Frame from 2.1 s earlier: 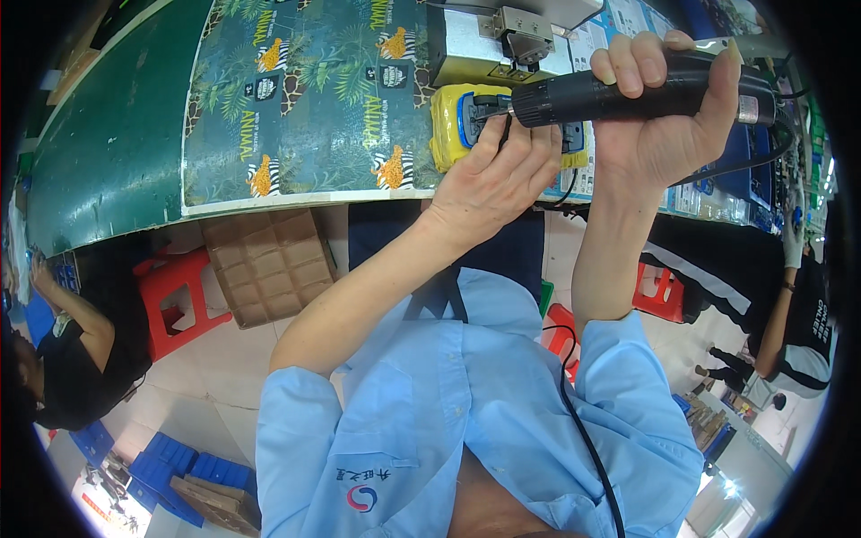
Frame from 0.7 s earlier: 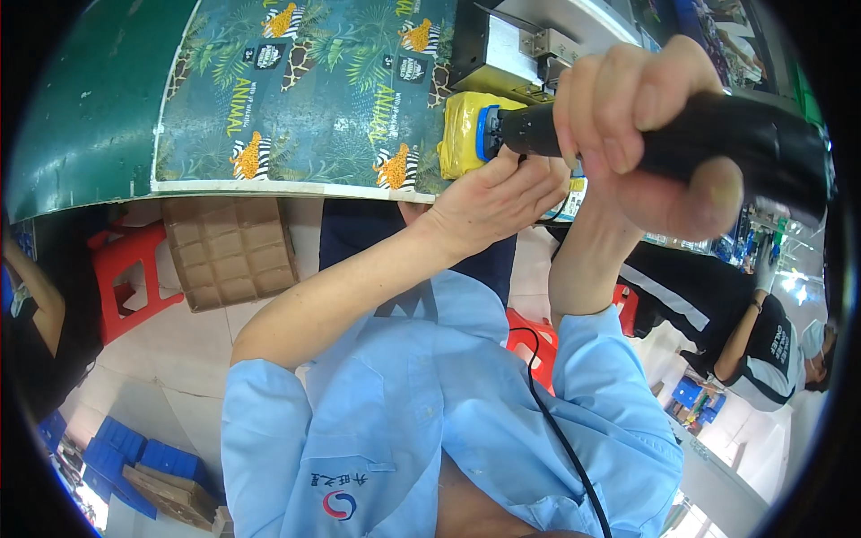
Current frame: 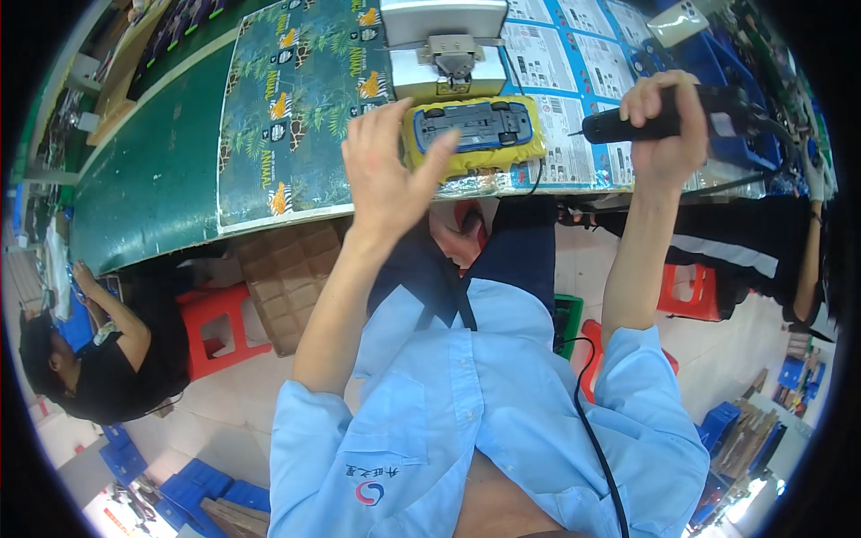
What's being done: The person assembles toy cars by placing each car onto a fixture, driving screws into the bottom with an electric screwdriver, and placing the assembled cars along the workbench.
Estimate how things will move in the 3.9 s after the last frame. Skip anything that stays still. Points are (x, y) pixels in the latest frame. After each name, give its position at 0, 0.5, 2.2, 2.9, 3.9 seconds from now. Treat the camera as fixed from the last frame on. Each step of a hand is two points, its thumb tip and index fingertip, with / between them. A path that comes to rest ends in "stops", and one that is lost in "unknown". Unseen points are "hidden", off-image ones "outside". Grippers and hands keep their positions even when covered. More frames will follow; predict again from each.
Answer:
black electric screwdriver: (666, 118) (663, 128) (649, 148) (751, 230) (703, 198)
blue toy car: (472, 126) (482, 129) (118, 181) hidden hidden
blue toy car: hidden hidden hidden (650, 100) (468, 133)
left hand: (460, 148)/(419, 106) (468, 150)/(446, 112) (221, 159)/(200, 129) (638, 95)/(657, 86) (452, 160)/(471, 128)
right hand: (685, 89)/(664, 88) (653, 102)/(644, 104) (683, 125)/(668, 120) (749, 233)/(731, 206) (733, 196)/(704, 180)

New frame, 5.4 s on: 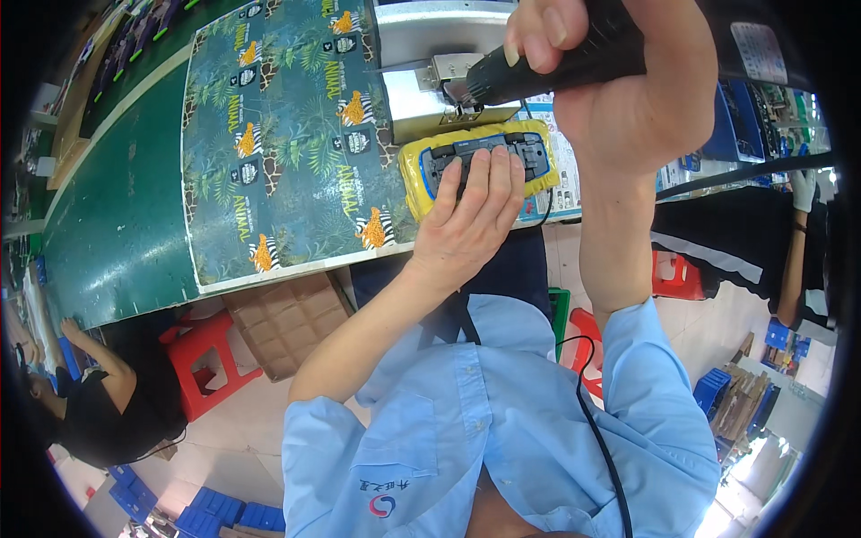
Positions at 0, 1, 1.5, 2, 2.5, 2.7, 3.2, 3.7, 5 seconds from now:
black electric screwdriver: (612, 47) (698, 131) (667, 134) (660, 137) (646, 62) (624, 46) (629, 71) (556, 24) (524, 112)
right hand: outside (713, 94)/(675, 94) (691, 145)/(646, 121) (699, 155)/(646, 129) (654, 11)/(613, 5) outside/(546, 5) (670, 1)/(603, 23) outside (546, 71)/(470, 89)

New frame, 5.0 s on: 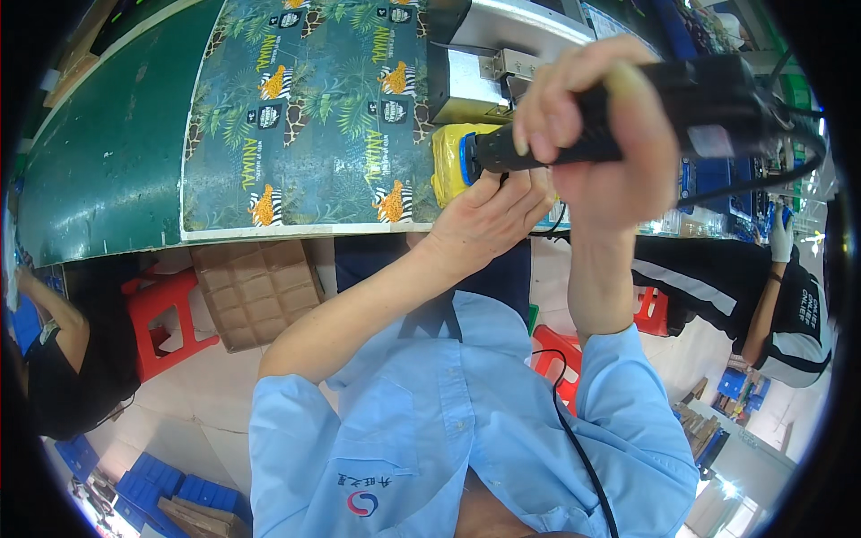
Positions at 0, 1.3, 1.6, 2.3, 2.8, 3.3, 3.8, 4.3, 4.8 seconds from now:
black electric screwdriver: (626, 118) (697, 38) (701, 107) (640, 47) (649, 141) (607, 131) (578, 146) (623, 148) (740, 208)
blue toy car: (504, 161) (521, 159) (510, 156) (517, 158) (507, 154) (507, 160) (519, 168) (498, 158) (529, 156)
left hand: (522, 206)/(534, 179) (525, 204)/(545, 166) (516, 204)/(537, 163) (518, 203)/(539, 165) (525, 206)/(540, 169) (530, 212)/(540, 182) (530, 219)/(546, 199) (528, 228)/(539, 196) (512, 227)/(529, 159)

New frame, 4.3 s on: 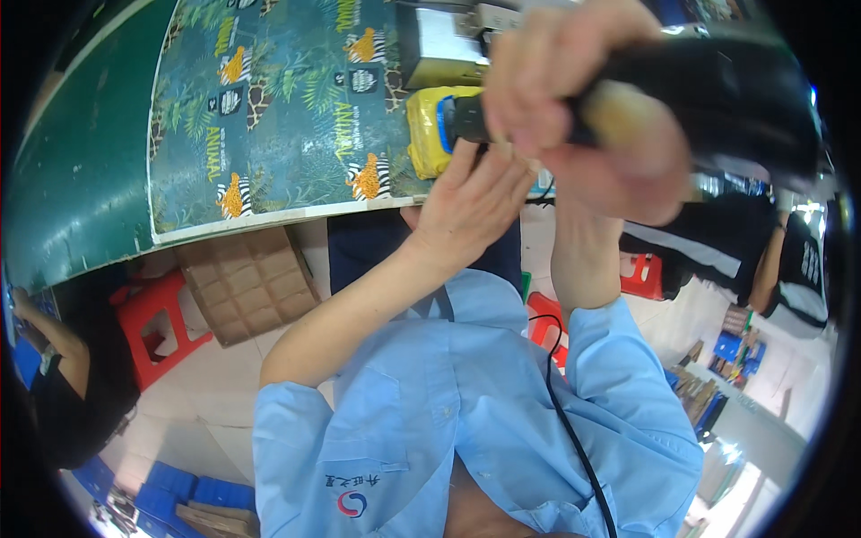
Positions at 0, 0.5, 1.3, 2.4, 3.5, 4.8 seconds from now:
black electric screwdriver: (639, 108) (747, 176) (679, 150) (670, 150) hidden (703, 235)
blue toy car: (478, 125) (512, 121) (511, 132) (488, 90) (330, 114) (417, 193)
left hand: (515, 197)/(525, 163) (498, 197)/(514, 124) (488, 155)/(500, 99) (506, 91)/(485, 78) (304, 107)/(348, 94) (443, 181)/(421, 142)
right hand: (523, 157)/(485, 73) (779, 155)/(757, 126) (675, 125)/(666, 118) (667, 121)/(656, 117) unknown

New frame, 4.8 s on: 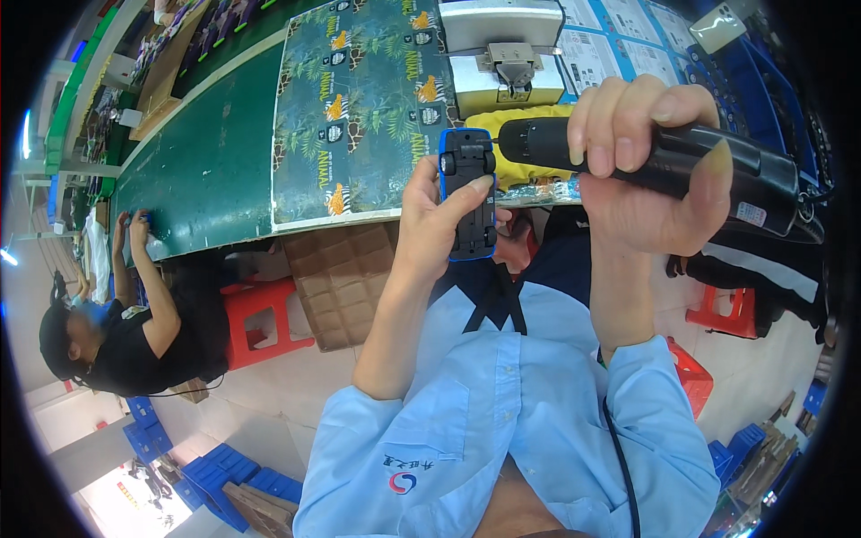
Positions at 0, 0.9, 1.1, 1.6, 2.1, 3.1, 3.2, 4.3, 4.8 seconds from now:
black electric screwdriver: (646, 159) (632, 183) (637, 173) (665, 205) (625, 235) (610, 180) (627, 178) (684, 132) (684, 121)
blue toy car: (467, 194) (487, 212) (482, 206) (457, 190) (448, 173) (408, 163) (403, 163) (164, 159) (164, 159)
left hand: (483, 182)/(472, 157) (509, 207)/(500, 165) (507, 203)/(499, 164) (479, 193)/(472, 163) (460, 183)/(442, 141) (391, 146)/(439, 137) (382, 145)/(432, 138) unknown
right hand: (729, 185)/(666, 123) (615, 224)/(622, 172) (673, 220)/(621, 158) (749, 324)/(687, 209) (631, 322)/(589, 239) (531, 243)/(529, 226) (556, 231)/(553, 216) (678, 108)/(680, 110) (667, 91)/(672, 92)

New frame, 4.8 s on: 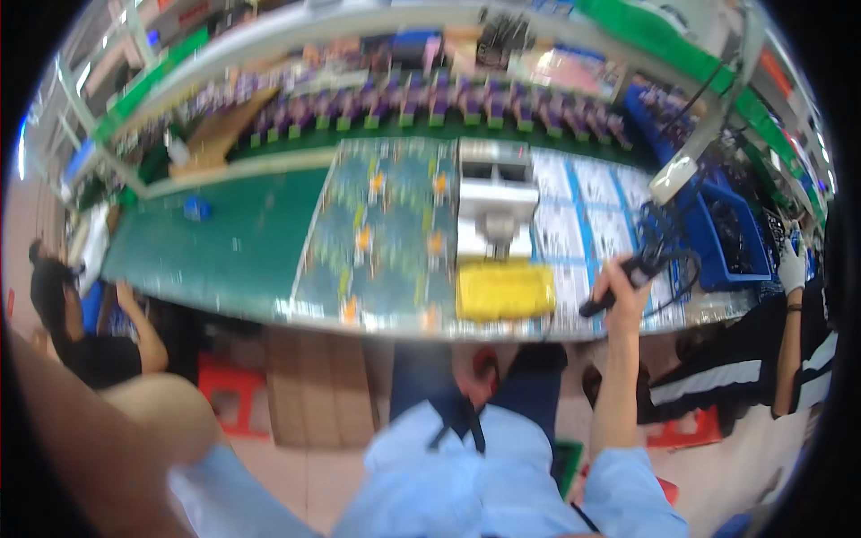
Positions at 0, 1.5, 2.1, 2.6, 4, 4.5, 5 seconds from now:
black electric screwdriver: (624, 281) (657, 319) (710, 345) (700, 346) (661, 331) (648, 323) (652, 324)
blue toy car: (665, 260) (665, 260) (651, 269) (616, 267) (385, 268) (392, 287) (510, 296)
left hand: (347, 323)/(249, 124) (676, 147)/(688, 104) (637, 269)/(656, 267) (588, 294)/(616, 258) (396, 281)/(369, 266) (370, 295)/(385, 279) (496, 327)/(513, 290)
right hand: (613, 260)/(618, 261) (633, 312)/(641, 311) (700, 350)/(696, 337) (702, 348)/(690, 337) (669, 320)/(654, 319) (658, 311)/(643, 310) (665, 311)/(649, 311)

